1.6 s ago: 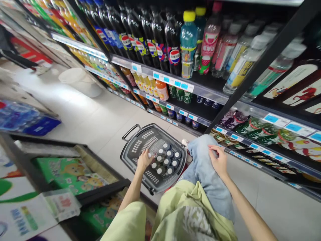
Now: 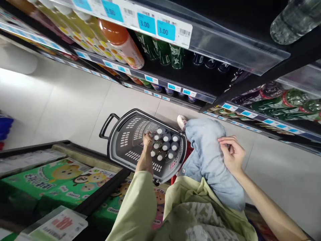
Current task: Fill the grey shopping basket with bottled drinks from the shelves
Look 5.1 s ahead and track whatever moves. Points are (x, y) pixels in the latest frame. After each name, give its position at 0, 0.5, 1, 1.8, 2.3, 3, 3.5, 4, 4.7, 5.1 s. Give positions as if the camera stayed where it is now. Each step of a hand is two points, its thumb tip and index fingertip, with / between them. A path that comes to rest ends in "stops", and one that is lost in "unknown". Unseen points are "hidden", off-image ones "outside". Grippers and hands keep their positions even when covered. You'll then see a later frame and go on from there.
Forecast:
pink-capped drink bottle: (150, 138) (148, 138) (142, 153) stops
teal bottle with yellow cap: hidden hidden hidden hidden outside outside (245, 158) (237, 155) (226, 135) (215, 136)
left hand: (152, 137)/(151, 134) (151, 134)/(148, 132) (143, 108)/(146, 108) unknown
right hand: (222, 143)/(220, 146) (219, 139)/(216, 142) (215, 143)/(212, 146) (220, 145)/(215, 146) (221, 143)/(216, 144) (218, 143)/(215, 142) (231, 153)/(238, 135) (224, 170)/(218, 152) (218, 156)/(228, 143) (222, 160)/(223, 149)

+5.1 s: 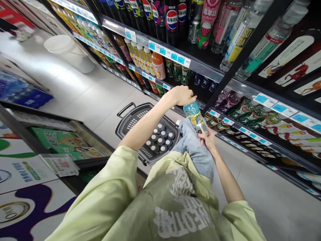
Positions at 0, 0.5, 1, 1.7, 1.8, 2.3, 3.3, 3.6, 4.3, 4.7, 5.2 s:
teal bottle with yellow cap: (196, 117) (198, 117) (200, 117) (198, 117) (197, 118) (169, 117) (155, 124) (157, 124) (156, 123) stops
left hand: (196, 97)/(190, 99) (205, 103)/(202, 101) (201, 107)/(205, 105) (190, 106)/(198, 105) (187, 108)/(193, 106) (155, 117)/(155, 111) (152, 126)/(153, 124) (156, 127)/(157, 125) unknown
right hand: (197, 133)/(201, 130) (193, 135)/(201, 124) (193, 132)/(202, 125) (195, 132)/(202, 123) (196, 132)/(203, 122) (199, 128)/(200, 127) (199, 122)/(198, 126) (200, 120)/(199, 125) (199, 120)/(198, 124) (197, 124)/(196, 127) (198, 126)/(196, 128)

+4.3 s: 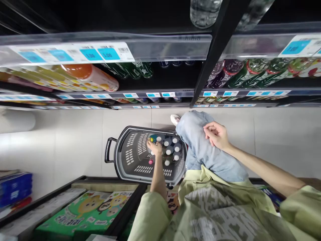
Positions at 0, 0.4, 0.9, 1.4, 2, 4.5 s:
clear soda bottle with yellow label: (205, 12) (205, 12) (205, 12) (205, 12) outside (221, 113)
right hand: (204, 129)/(204, 130) (204, 133)/(203, 134) (206, 136)/(204, 135) (205, 135)/(203, 135) (204, 134)/(202, 134) (207, 141)/(203, 124)

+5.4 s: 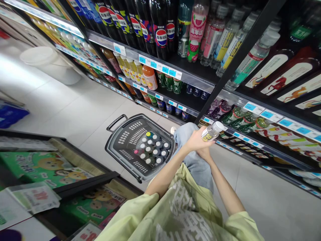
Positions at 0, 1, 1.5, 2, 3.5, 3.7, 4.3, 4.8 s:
clear soda bottle with yellow label: (211, 133) (202, 131) (191, 138) (181, 143) (132, 155) (133, 154) (135, 151) (140, 146)
left hand: (214, 143)/(209, 133) (209, 139)/(203, 127) (183, 128)/(183, 127) (168, 144)/(165, 139) (136, 149)/(136, 148) (140, 148)/(138, 146) (140, 144)/(139, 140) (171, 156)/(172, 155)
right hand: (193, 144)/(195, 137) (191, 145)/(194, 136) (200, 138)/(195, 136) (189, 147)/(193, 138) (193, 131)/(194, 134) (192, 130)/(193, 132) (191, 132)/(193, 134) (199, 135)/(200, 137)

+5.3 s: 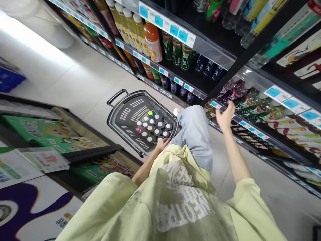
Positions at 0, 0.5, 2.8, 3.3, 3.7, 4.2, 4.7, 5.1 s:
grey shopping basket: (143, 123) (143, 124) (148, 118) (163, 113) stops
purple drink bottle with white cap: (235, 92) (234, 92) (210, 120) (211, 118) (208, 118) (187, 121) stops
left hand: (169, 139)/(170, 143) (159, 145)/(161, 147) (178, 126)/(177, 120) (188, 114)/(186, 112) unknown
right hand: (217, 110)/(227, 100) (233, 96)/(244, 88) (208, 121)/(210, 125) (207, 121)/(210, 124) (205, 120)/(207, 123) (191, 98)/(192, 104) (198, 98)/(197, 102) (200, 100)/(197, 102)

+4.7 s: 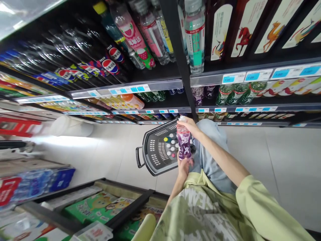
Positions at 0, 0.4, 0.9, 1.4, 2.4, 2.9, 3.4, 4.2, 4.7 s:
purple drink bottle with white cap: (184, 140) (184, 141) (186, 140) (182, 141) (176, 148) (160, 162) (164, 162) (166, 160) hidden
left hand: (184, 156)/(186, 150) (181, 153)/(190, 157) (188, 155)/(182, 147) (184, 146)/(176, 141) (177, 150)/(175, 144) (160, 163)/(157, 161) (165, 163)/(163, 161) (170, 156)/(166, 158) unknown
right hand: (175, 121)/(179, 122) (176, 123)/(178, 123) (176, 125)/(180, 122) (172, 137)/(172, 134) (176, 154)/(169, 141) (176, 148)/(173, 143) (175, 146)/(173, 142) (176, 145)/(175, 142) (177, 145)/(176, 142)

